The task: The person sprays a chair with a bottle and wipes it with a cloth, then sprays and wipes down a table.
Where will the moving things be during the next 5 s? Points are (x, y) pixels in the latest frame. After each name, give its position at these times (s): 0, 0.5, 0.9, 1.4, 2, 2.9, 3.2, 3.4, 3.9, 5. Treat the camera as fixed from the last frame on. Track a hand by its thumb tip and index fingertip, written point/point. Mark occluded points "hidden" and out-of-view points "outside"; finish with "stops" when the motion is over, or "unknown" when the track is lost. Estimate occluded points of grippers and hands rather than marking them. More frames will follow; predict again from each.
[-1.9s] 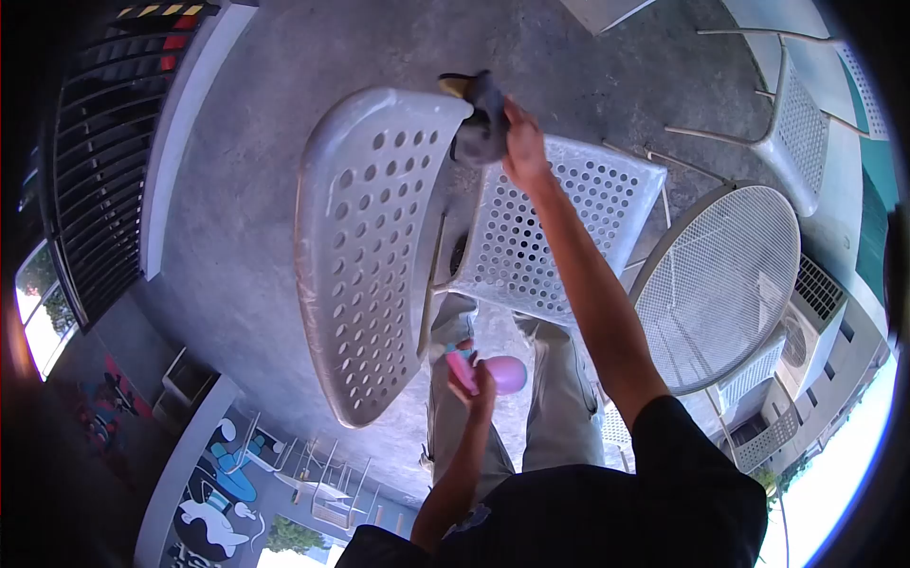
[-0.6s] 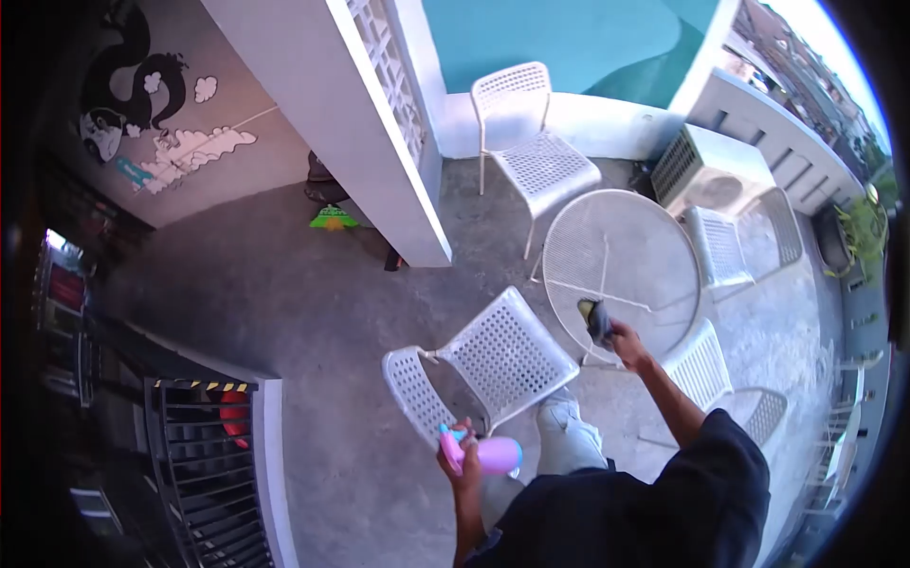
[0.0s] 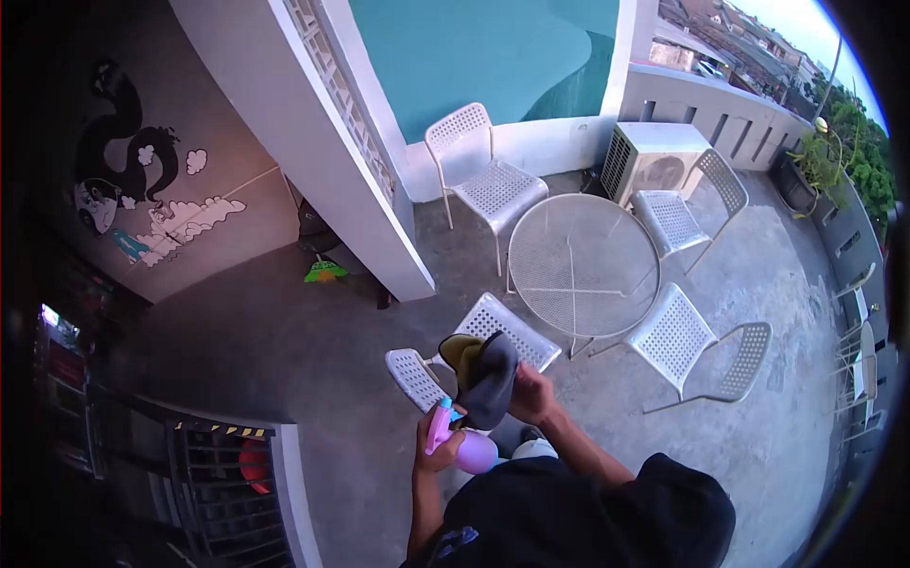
pink spray bottle: (464, 443) (306, 444) (248, 431) (247, 353) (291, 264) (404, 149) (421, 126) (425, 125) (434, 133) (447, 128)
gray and yellow-green cloth: (482, 373) (386, 367) (329, 384) (320, 312) (366, 260) (460, 147) (471, 115) (472, 115) (485, 106) (489, 107)
left hand: (459, 428)/(460, 413) (304, 442)/(306, 428) (251, 427)/(253, 416) (248, 343)/(251, 329) (299, 254)/(306, 243) (414, 142)/(417, 134) (423, 120)/(423, 115) (426, 118)/(426, 114) (436, 124)/(436, 122) (456, 115)/(454, 120)
right hand: (521, 359)/(492, 355) (380, 390)/(389, 361) (313, 384)/(328, 366) (312, 307)/(337, 293) (364, 253)/(377, 249) (449, 146)/(470, 145) (461, 119)/(477, 112) (464, 117)/(479, 112) (476, 107)/(493, 103) (483, 105)/(500, 107)

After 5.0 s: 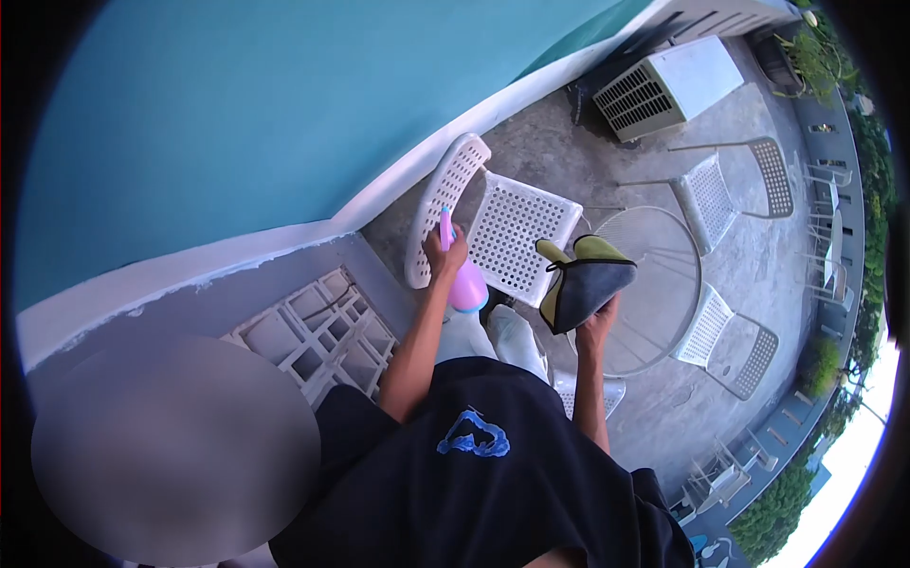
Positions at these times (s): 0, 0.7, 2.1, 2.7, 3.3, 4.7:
pink spray bottle: (464, 280) (450, 334) (456, 325) (443, 304) stops
gray and yellow-green cloth: (584, 283) (534, 267) (436, 245) (453, 149) (448, 173) (430, 206)
left hand: (455, 225)/(452, 230) (427, 292)/(428, 295) (449, 311)/(439, 314) (431, 305)/(418, 296) stops
right hand: (575, 289)/(603, 268) (526, 274)/(547, 240) (436, 289)/(414, 265) (442, 146)/(444, 132) (429, 180)/(437, 161) (404, 218)/(407, 192)

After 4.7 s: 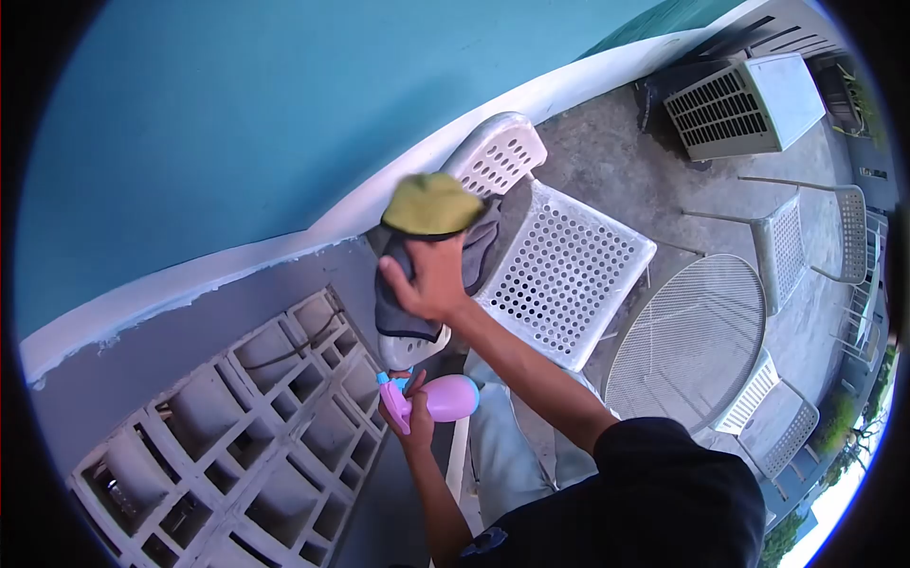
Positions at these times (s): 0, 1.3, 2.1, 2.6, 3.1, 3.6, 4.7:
pink spray bottle: (437, 399) (429, 407) (437, 398) (436, 394) (431, 389) (440, 394) (503, 371)
gray and yellow-green cloth: (432, 248) (490, 216) (528, 159) (536, 181) (526, 219) (463, 324) (608, 312)
left hand: (421, 392)/(405, 374) (413, 396)/(379, 343) (415, 392)/(400, 376) (414, 392)/(392, 374) (422, 387)/(411, 378) (436, 395)/(429, 382) (499, 352)/(501, 335)
right hand: (382, 267)/(393, 217) (454, 233)/(473, 200) (511, 144)/(523, 126) (516, 148)/(517, 135) (505, 215)/(508, 203) (424, 311)/(420, 286) (594, 333)/(617, 308)

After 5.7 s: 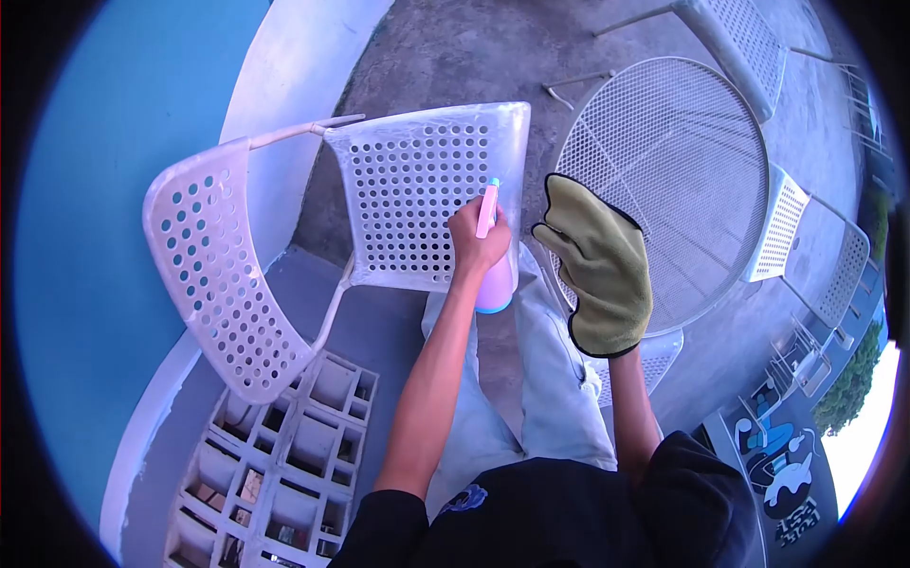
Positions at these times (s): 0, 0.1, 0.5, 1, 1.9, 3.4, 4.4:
pink spray bottle: (492, 263) (499, 260) (458, 251) (494, 270) (488, 357) (426, 302) (421, 325)
gray and yellow-green cloth: (599, 264) (603, 266) (605, 264) (594, 261) (572, 265) (530, 263) (382, 241)
left hand: (496, 215)/(496, 210) (503, 213)/(503, 209) (429, 209)/(424, 207) (494, 232)/(497, 226) (484, 324)/(484, 320) (423, 265)/(424, 266) (408, 317)/(395, 303)
right hand: (567, 262)/(563, 236) (571, 265)/(568, 238) (585, 257)/(592, 231) (563, 251)/(570, 224) (545, 248)/(554, 234) (513, 244)/(521, 220) (383, 280)/(373, 266)

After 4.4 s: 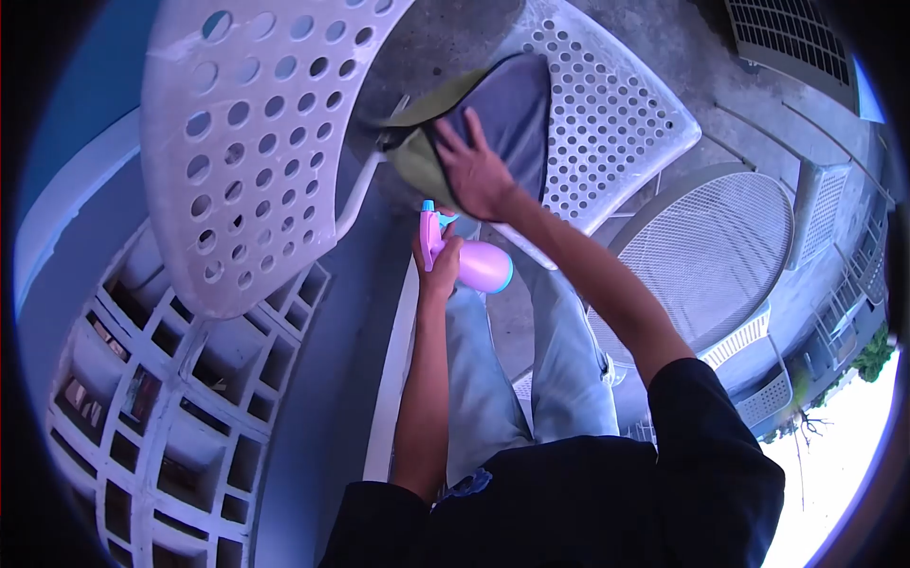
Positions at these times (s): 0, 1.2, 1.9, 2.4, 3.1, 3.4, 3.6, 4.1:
pink spray bottle: (469, 260) (448, 239) (451, 242) (435, 239) (446, 243) (445, 243) (453, 243) (463, 246)
gray and yellow-green cloth: (481, 136) (456, 112) (547, 38) (493, 147) (562, 93) (541, 117) (560, 182) (656, 118)
left hand: (456, 241)/(450, 217) (432, 218)/(421, 197) (440, 214)/(428, 180) (430, 208)/(420, 185) (444, 209)/(433, 183) (439, 215)/(424, 177) (447, 211)/(434, 184) (459, 215)/(450, 191)
right hand: (452, 180)/(442, 155) (419, 176)/(409, 148) (488, 58)/(501, 15) (483, 222)/(471, 188) (519, 83)/(558, 42) (485, 149)/(499, 99) (521, 228)/(531, 185) (637, 113)/(678, 99)

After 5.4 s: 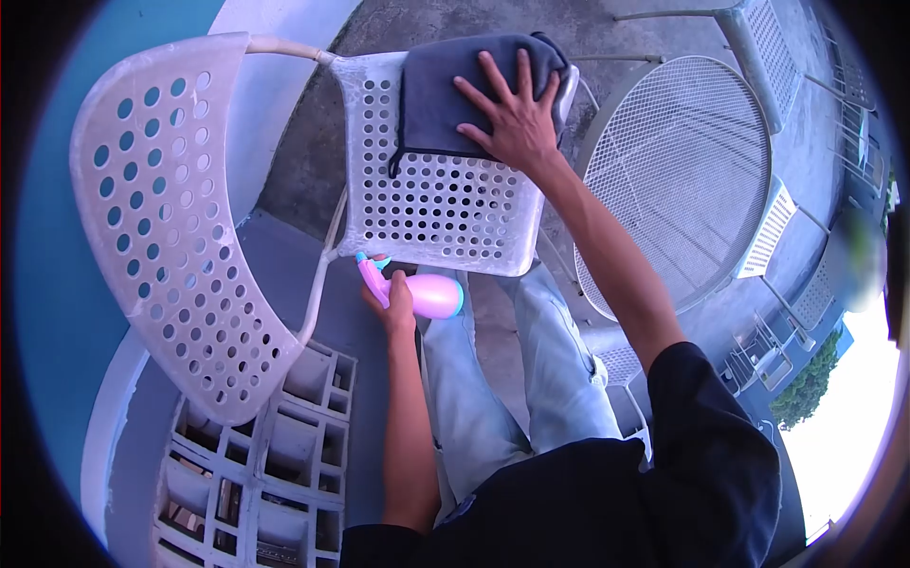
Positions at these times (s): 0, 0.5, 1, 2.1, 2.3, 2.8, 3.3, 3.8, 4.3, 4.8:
pink spray bottle: (419, 293) (435, 298) (427, 304) (412, 304) (415, 314) (418, 342) (439, 362) (443, 352) (517, 345) (468, 337)
gray and yellow-green cloth: (481, 97) (499, 187) (522, 103) (491, 225) (430, 213) (435, 191) (533, 153) (528, 265) (598, 335) (540, 305)
left hand: (400, 274)/(381, 256) (431, 275)/(422, 249) (425, 286)/(422, 265) (405, 289)/(393, 266) (403, 297)/(392, 278) (407, 323)/(393, 300) (434, 342)/(430, 322) (439, 333)/(432, 312) (520, 323)/(525, 302) (459, 317)/(449, 295)
right hand: (460, 126)/(457, 80) (470, 252)/(489, 205) (495, 119)/(536, 70) (448, 267)/(438, 233) (386, 267)/(370, 236) (428, 247)/(412, 214) (501, 192)/(528, 160) (528, 282)/(539, 264) (634, 363)/(623, 361) (555, 304)/(556, 285)

